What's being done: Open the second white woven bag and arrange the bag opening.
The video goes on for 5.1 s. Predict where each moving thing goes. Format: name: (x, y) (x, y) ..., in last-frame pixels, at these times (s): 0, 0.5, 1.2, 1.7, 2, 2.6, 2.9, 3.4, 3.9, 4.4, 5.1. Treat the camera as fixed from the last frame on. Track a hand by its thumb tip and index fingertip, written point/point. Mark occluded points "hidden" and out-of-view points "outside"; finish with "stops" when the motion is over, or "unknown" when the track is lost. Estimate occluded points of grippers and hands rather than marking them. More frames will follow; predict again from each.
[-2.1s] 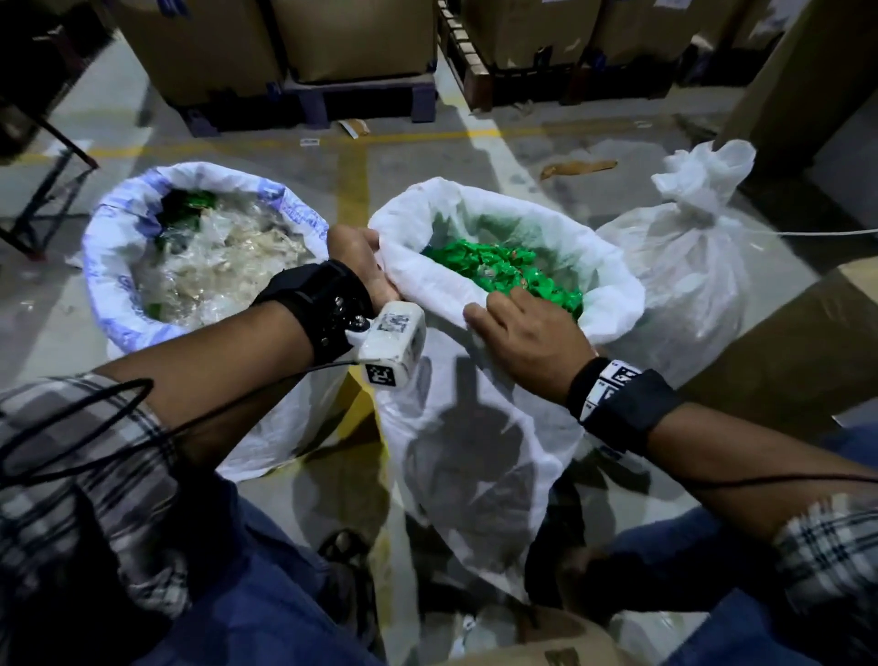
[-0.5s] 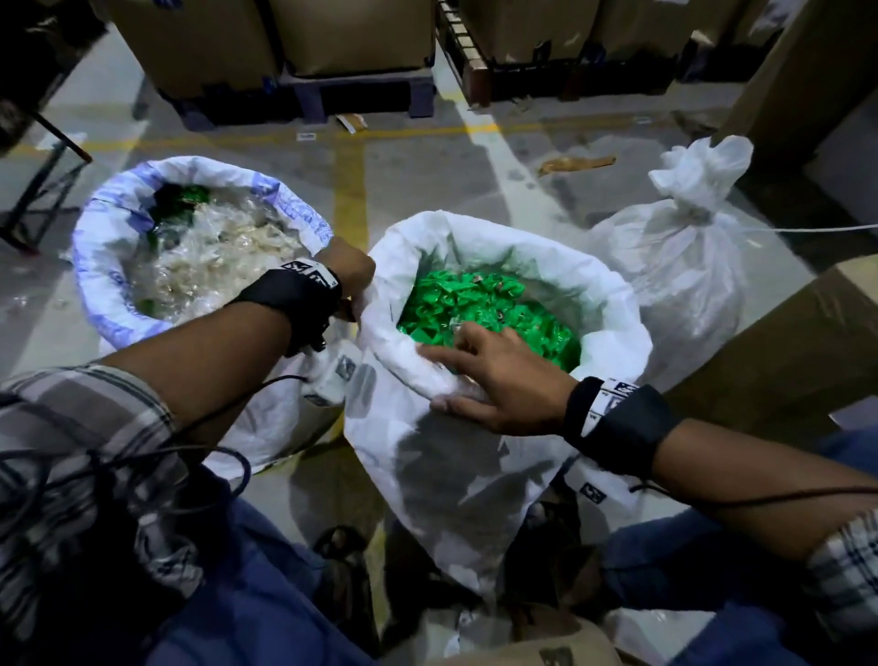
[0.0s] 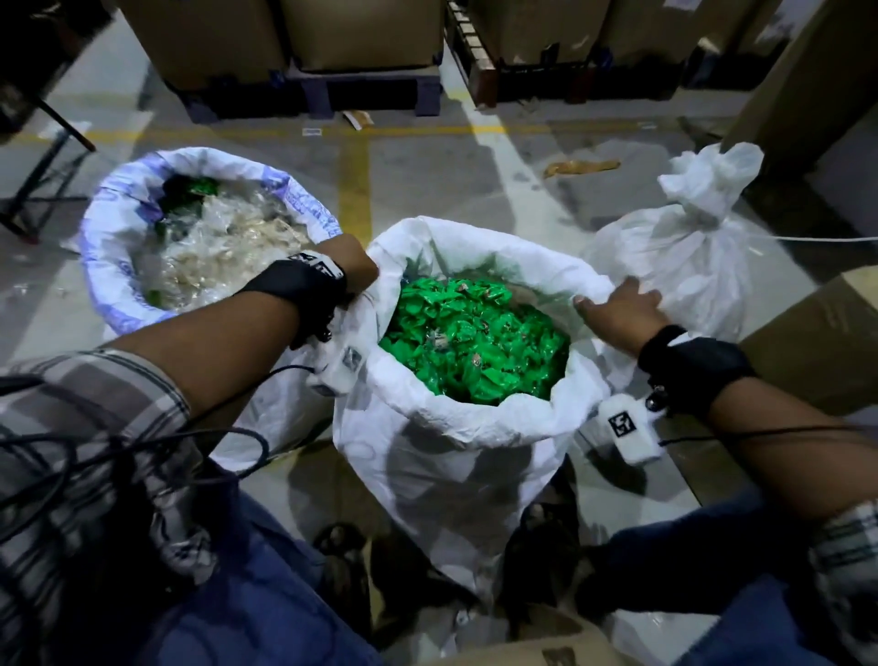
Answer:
white woven sack of green plastic pieces: (469, 391) (463, 375) (446, 382) (440, 389) (441, 396) (444, 390) (440, 395) (446, 360) (435, 350) (411, 271) (411, 260)
left hand: (372, 271)/(357, 281) (330, 251)/(326, 247) (395, 241)/(373, 210) (393, 253)/(370, 230) (383, 257)/(382, 238) (345, 239)/(340, 240) (374, 269)/(354, 278) (353, 226)/(351, 234) (350, 261)/(336, 247) (305, 180)/(312, 177) (364, 196)/(344, 166)
right hand: (579, 303)/(623, 291) (622, 288)/(611, 287) (511, 270)/(529, 249) (541, 250)/(529, 258) (569, 243)/(554, 234) (533, 263)/(569, 246) (517, 332)/(553, 327) (546, 274)/(545, 284) (470, 332)/(494, 339) (464, 265)/(472, 242) (484, 255)/(502, 248)

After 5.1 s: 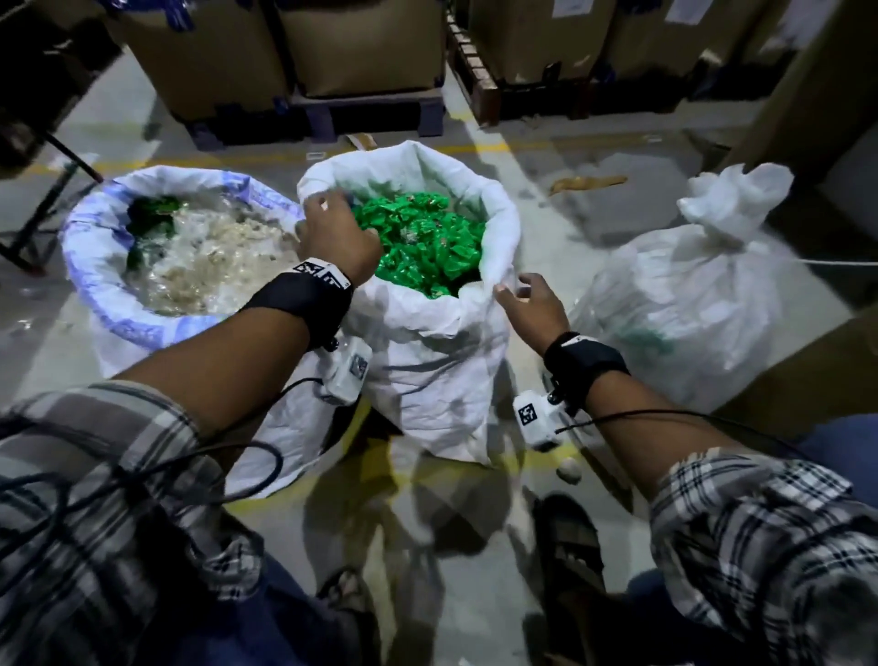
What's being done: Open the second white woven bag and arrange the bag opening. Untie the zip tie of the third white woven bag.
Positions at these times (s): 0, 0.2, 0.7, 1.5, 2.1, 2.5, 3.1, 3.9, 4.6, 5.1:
white woven sack of green plastic pieces: (418, 291) (413, 271) stops
smaller white woven sack of pale scraps: (689, 295) (689, 295) (688, 313) (641, 465) (836, 555) (771, 488) (793, 477) (779, 460) (780, 479) (742, 453)
white zip tie: (826, 262) (826, 262) (826, 262) (826, 262) hidden hidden (742, 363) (799, 383) (746, 368) (734, 363)
left hand: (369, 232)/(348, 201) (463, 263)/(453, 224) (573, 290)/(566, 263) (558, 336)/(559, 310) (694, 376)/(669, 354) (681, 340)/(655, 327) (701, 333)/(667, 340) (670, 359)/(713, 354) (690, 385)/(691, 383) (676, 378)/(664, 380)
right hand: (496, 287)/(513, 278) (600, 305)/(606, 286) (679, 337)/(674, 311) (591, 430)/(569, 416) (717, 433)/(729, 383) (677, 393)/(687, 372) (697, 374)/(726, 365) (720, 367)/(722, 387) (733, 380)/(725, 386) (724, 376)/(706, 381)

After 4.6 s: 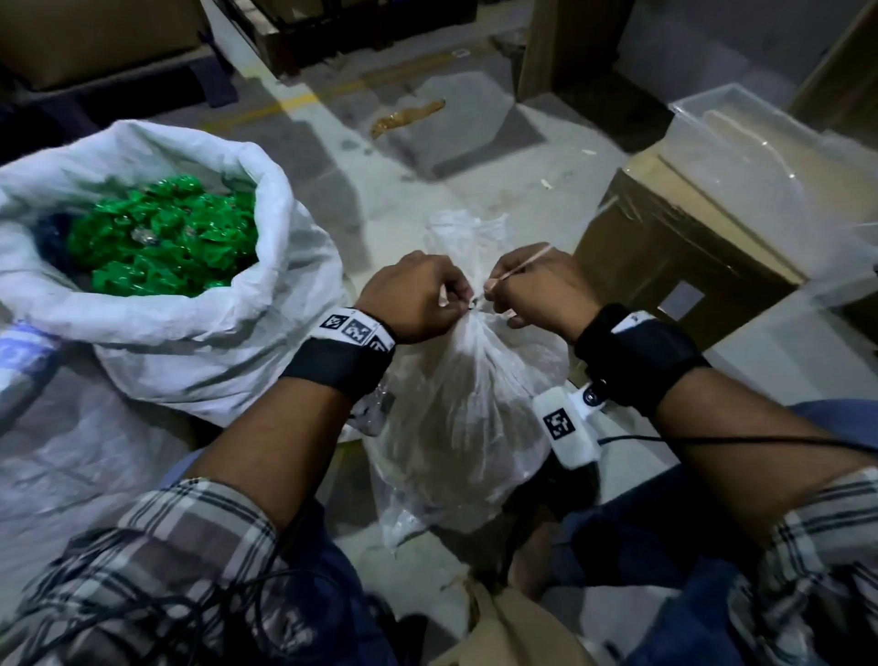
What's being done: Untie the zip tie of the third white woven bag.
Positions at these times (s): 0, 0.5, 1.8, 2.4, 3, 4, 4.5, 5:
white zip tie: (510, 271) (507, 268) (543, 252) (549, 281) (452, 299) stops
left hand: (465, 305)/(469, 302) (453, 302)/(446, 308) (460, 311)/(457, 311) (450, 309)/(448, 313) (445, 311)/(444, 311) (453, 309)/(450, 319) (456, 311)/(437, 329) (456, 311)/(434, 324)
right hand: (494, 288)/(488, 296) (492, 285)/(481, 296) (474, 300)/(481, 308) (460, 315)/(461, 307) (452, 313)/(459, 314) (469, 312)/(480, 321) stops

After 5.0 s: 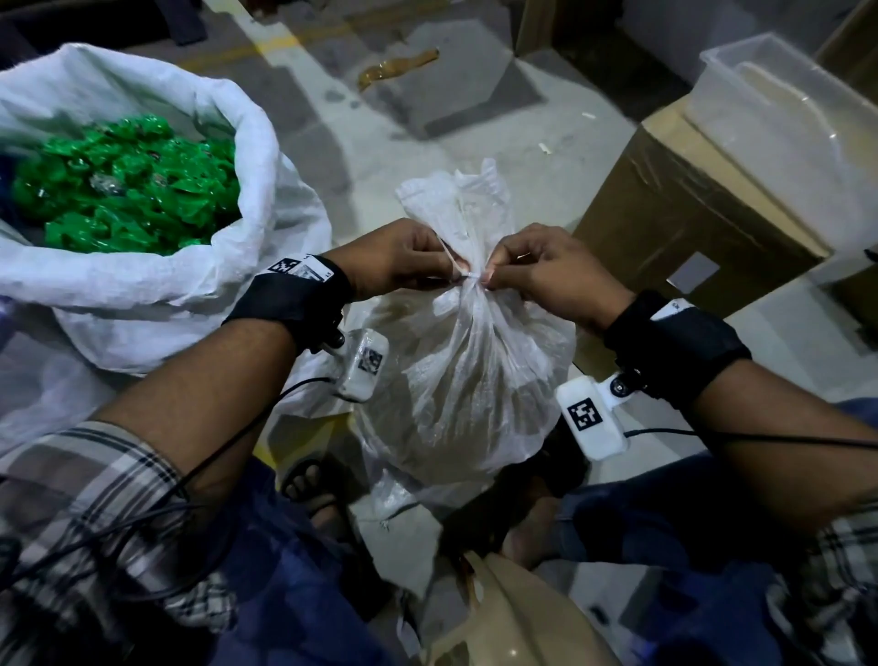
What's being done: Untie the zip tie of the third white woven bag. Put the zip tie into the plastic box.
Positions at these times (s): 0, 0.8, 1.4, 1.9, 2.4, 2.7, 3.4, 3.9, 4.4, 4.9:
smaller white woven sack of pale scraps: (466, 350) (474, 394) stops
white zip tie: (456, 261) (476, 224) (583, 16) outside outside (859, 91) (813, 141) (862, 106) (867, 102) (874, 101)
left hand: (469, 278)/(440, 292) (505, 176)/(514, 200) outside (772, 40)/(747, 23) (803, 137)/(780, 118) (811, 135)/(788, 112) (819, 132)/(791, 117) (824, 120)/(757, 141) (855, 120)/(795, 126) (841, 134)/(815, 85)
right hand: (483, 277)/(490, 287) (499, 245)/(519, 260) (710, 98)/(682, 121) outside outside (851, 149)/(826, 148) (844, 141)/(822, 134) (835, 148)/(838, 168) outside outside

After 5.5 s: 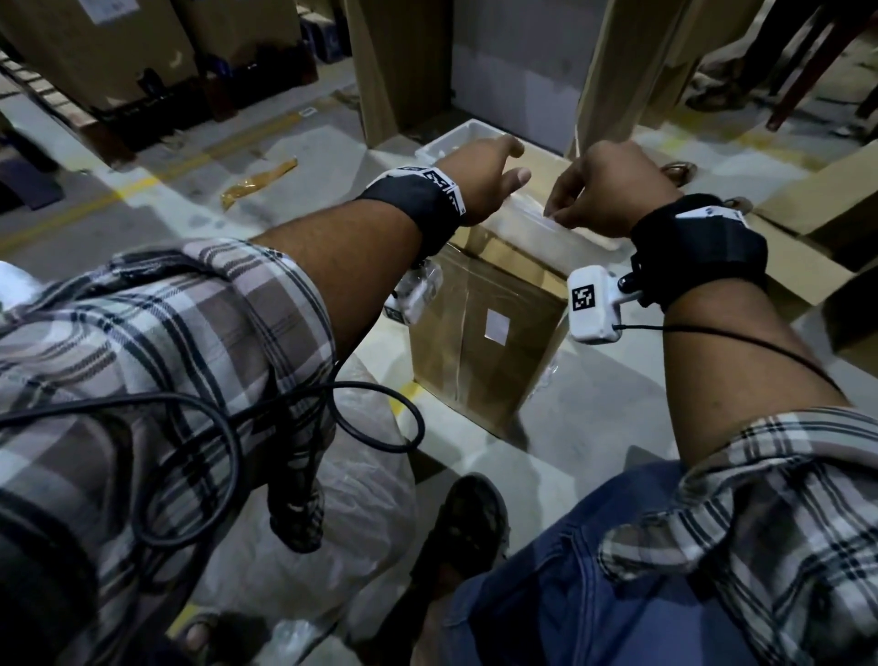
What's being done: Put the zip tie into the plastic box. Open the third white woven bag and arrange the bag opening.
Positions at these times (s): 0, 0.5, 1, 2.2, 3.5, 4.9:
smaller white woven sack of pale scraps: (336, 511) (336, 511) (336, 511) (278, 480) (204, 447) (214, 433)
left hand: (524, 169)/(514, 148) (525, 167)/(495, 144) (506, 139)/(505, 133) (56, 326)/(68, 381) outside (41, 380)/(5, 379)
right hand: (557, 218)/(549, 216) (542, 209)/(532, 211) (571, 176)/(549, 183) (92, 308)/(185, 335) outside/(53, 428) (202, 331)/(176, 277)

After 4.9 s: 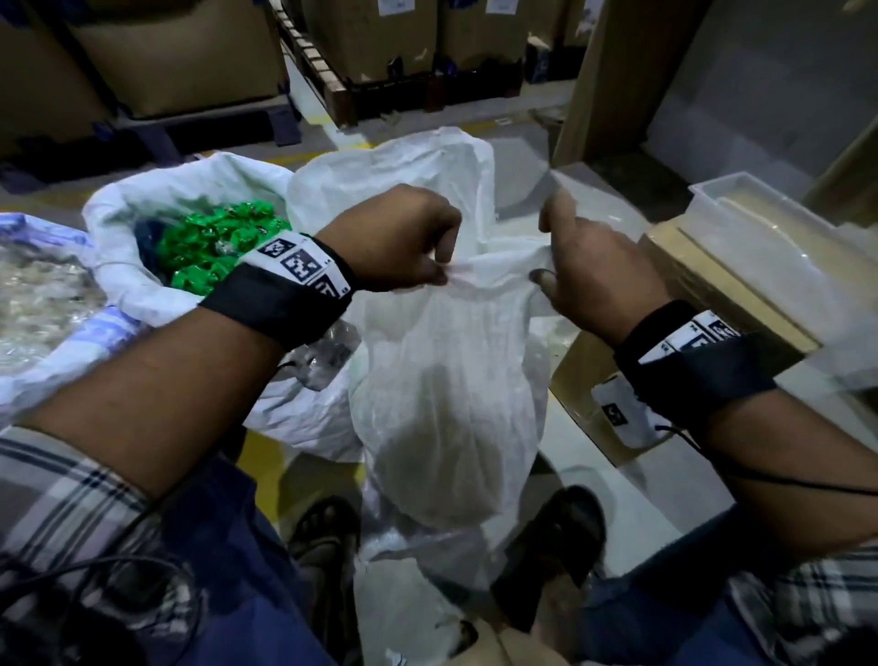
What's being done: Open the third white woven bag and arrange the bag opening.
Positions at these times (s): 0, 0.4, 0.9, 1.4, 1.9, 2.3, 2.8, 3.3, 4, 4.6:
smaller white woven sack of pale scraps: (442, 357) (447, 359) (450, 339) (455, 336) (448, 349) (452, 347) (449, 356) (449, 347) (439, 345) (447, 347)
left hand: (437, 272)/(434, 262) (448, 274)/(472, 240) (428, 239)/(450, 230) (469, 274)/(451, 265) (431, 260)/(442, 239) (459, 318)/(448, 295) (443, 329)/(432, 308) (445, 306)/(446, 295) (407, 302)/(409, 299) (414, 313)/(418, 313)
right hand: (534, 275)/(545, 231) (528, 274)/(524, 273) (516, 278)/(504, 259) (546, 247)/(545, 249) (493, 298)/(484, 290) (530, 283)/(513, 269) (511, 300)/(492, 282) (496, 311)/(500, 299) (521, 281)/(538, 287) (556, 270)/(534, 265)

